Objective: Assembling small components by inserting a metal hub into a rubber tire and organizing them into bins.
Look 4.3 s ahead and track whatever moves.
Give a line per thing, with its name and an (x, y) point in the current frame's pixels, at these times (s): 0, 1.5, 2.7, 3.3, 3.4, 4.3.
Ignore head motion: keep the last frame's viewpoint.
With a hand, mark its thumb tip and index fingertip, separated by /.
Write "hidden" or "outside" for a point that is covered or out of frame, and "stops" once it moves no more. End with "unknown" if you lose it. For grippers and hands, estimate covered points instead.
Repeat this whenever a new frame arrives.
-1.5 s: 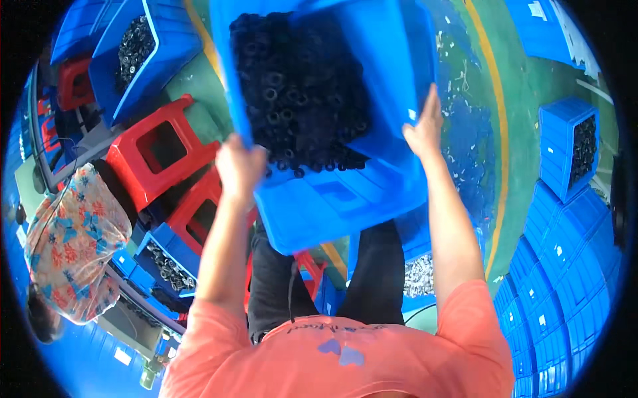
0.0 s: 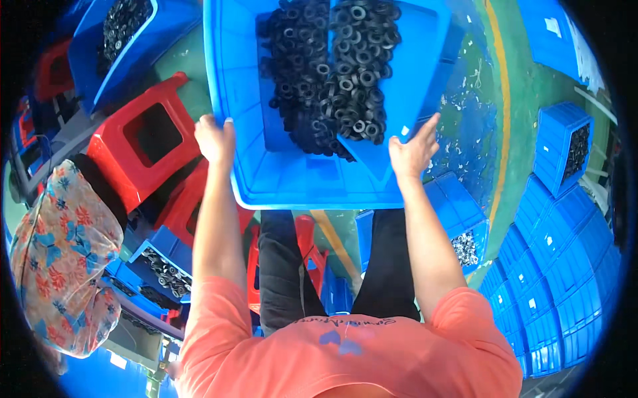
large blue crate of rubber tires: (324, 90) (311, 93) stops
small blue bin labeled 4: (389, 80) (390, 81) (379, 87) (323, 165) (327, 193) (237, 384)
left hand: (227, 121)/(214, 119) (280, 52)/(269, 46) (327, 85)/(320, 79) (235, 198)/(226, 186) (239, 244)/(231, 230) (221, 382)/(221, 375)
right hand: (399, 139)/(440, 116) (396, 138)/(429, 115) (398, 141)/(434, 117) (400, 193)/(400, 178) (411, 214)/(410, 199) (353, 395)/(346, 386)

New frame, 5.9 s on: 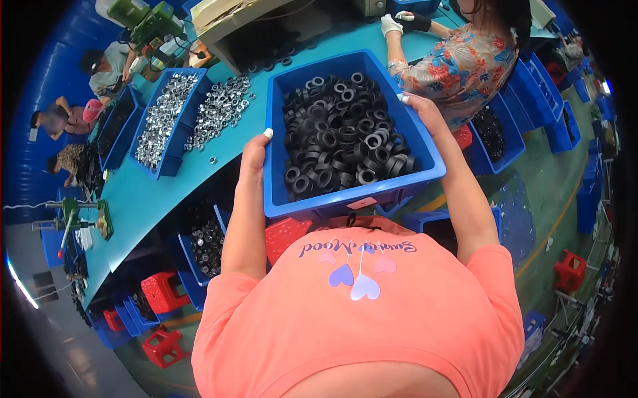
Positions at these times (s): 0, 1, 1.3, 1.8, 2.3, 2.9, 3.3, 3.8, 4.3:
small blue bin labeled 4: (347, 137) (338, 117) (324, 89) (300, 27) (292, 6) (295, 4) (296, 7) outside outside
left hand: (268, 134)/(278, 137) (229, 114)/(257, 106) (211, 80)/(235, 97) (212, 14)/(223, 28) (212, 2)/(226, 14) outside/(228, 11) (207, 0)/(229, 15) outside/(231, 8) outside/(231, 6)
right hand: (402, 102)/(391, 98) (406, 85)/(400, 92) (400, 50)/(395, 59) outside outside outside outside outside outside

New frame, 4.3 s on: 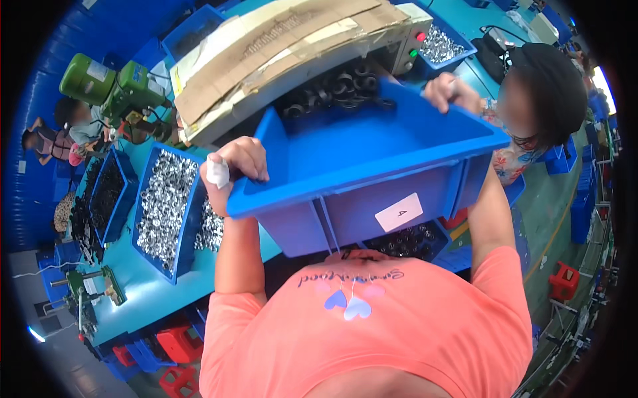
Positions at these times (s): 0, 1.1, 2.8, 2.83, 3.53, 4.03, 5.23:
small blue bin labeled 4: (367, 159) (373, 223) (463, 309) (465, 306) (447, 274) (441, 271) (441, 271)
left hand: (197, 160)/(250, 180) (215, 226)/(262, 251) (427, 303)/(426, 300) (426, 303)/(426, 300) (442, 325)/(440, 322) (427, 315)/(425, 313) (427, 307)/(429, 300)
right hand: (447, 90)/(452, 96) (451, 156)/(462, 156) (463, 331)/(456, 334) (465, 328)/(457, 331) (442, 298)/(442, 298) (430, 314)/(430, 310) (449, 287)/(443, 285)

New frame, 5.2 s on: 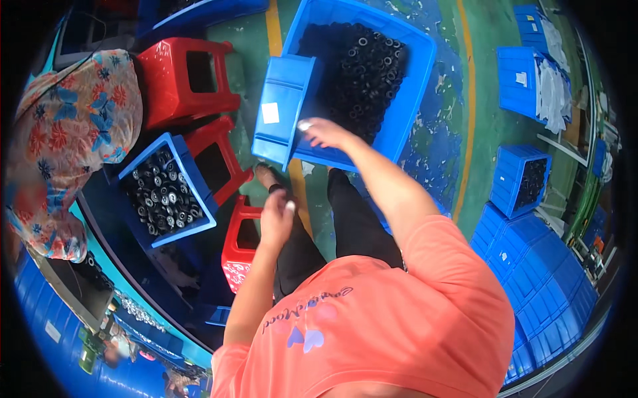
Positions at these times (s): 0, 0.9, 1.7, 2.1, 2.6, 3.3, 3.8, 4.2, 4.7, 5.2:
large blue crate of rubber tires: (354, 85) (359, 93) (360, 95) (346, 92) (326, 94) (337, 89) (363, 88) (372, 78) stops
small blue bin labeled 4: (286, 109) (288, 99) (298, 85) (279, 105) (263, 106) (275, 105) (313, 94) (317, 92) (332, 100) (352, 110)
left hand: (288, 206)/(282, 193) (300, 136)/(269, 110) (315, 110)/(285, 89) (271, 131)/(243, 122) (253, 126)/(225, 120) (274, 132)/(242, 119) (336, 123)/(298, 108) (345, 125)/(307, 107) (339, 133)/(306, 111) (337, 167)/(327, 151)
right hand: (298, 133)/(302, 132) (398, 134)/(412, 131) (408, 129)/(409, 122) (396, 118)/(407, 105) (379, 118)/(390, 103) (401, 114)/(411, 100) (431, 113)/(441, 110) (337, 131)/(342, 136) (340, 142)/(342, 138) (364, 159)/(370, 154)

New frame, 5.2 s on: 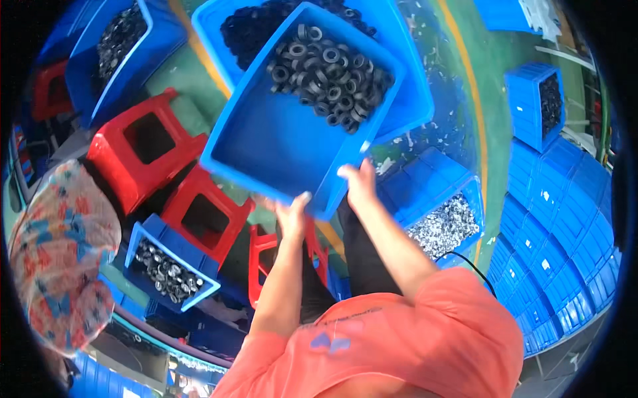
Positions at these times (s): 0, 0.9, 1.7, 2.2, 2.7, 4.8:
small blue bin labeled 4: (304, 111) (303, 87) hidden hidden hidden hidden
red plastic stool: (271, 262) (271, 262) (287, 291) (282, 322) (257, 376) hidden
left hand: (306, 195)/(292, 177) (280, 283)/(277, 272) (275, 347)/(275, 341) (285, 348)/(284, 344) (229, 370)/(225, 365) outside
right hand: (341, 168)/(346, 157) (342, 194)/(337, 184) outside unknown

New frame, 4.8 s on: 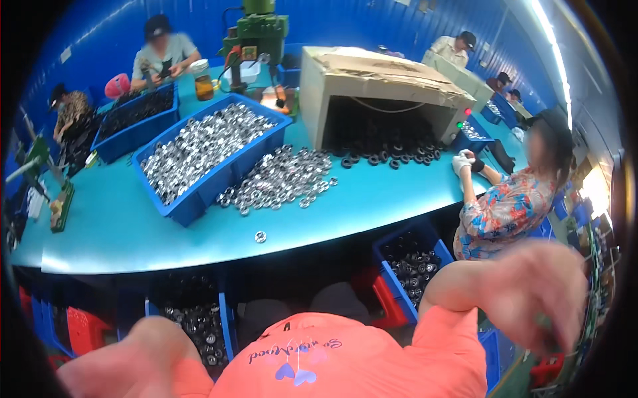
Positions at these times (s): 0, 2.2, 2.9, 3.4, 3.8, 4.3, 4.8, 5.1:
black rubber tire: (347, 162) (328, 154) (228, 192) (276, 164) (288, 158) (293, 154) stops
shiny metal hub: (260, 237) hidden (254, 239) (278, 176) (294, 158) (293, 162) stops
left hand: outside (302, 198)/(304, 192) (214, 193)/(225, 181) (258, 163)/(273, 154) (269, 156)/(281, 150) (277, 161)/(282, 153) stops
right hand: (558, 346)/(567, 348) (323, 167)/(326, 153) (262, 239)/(254, 232) (282, 184)/(278, 176) (296, 164)/(296, 153) stops

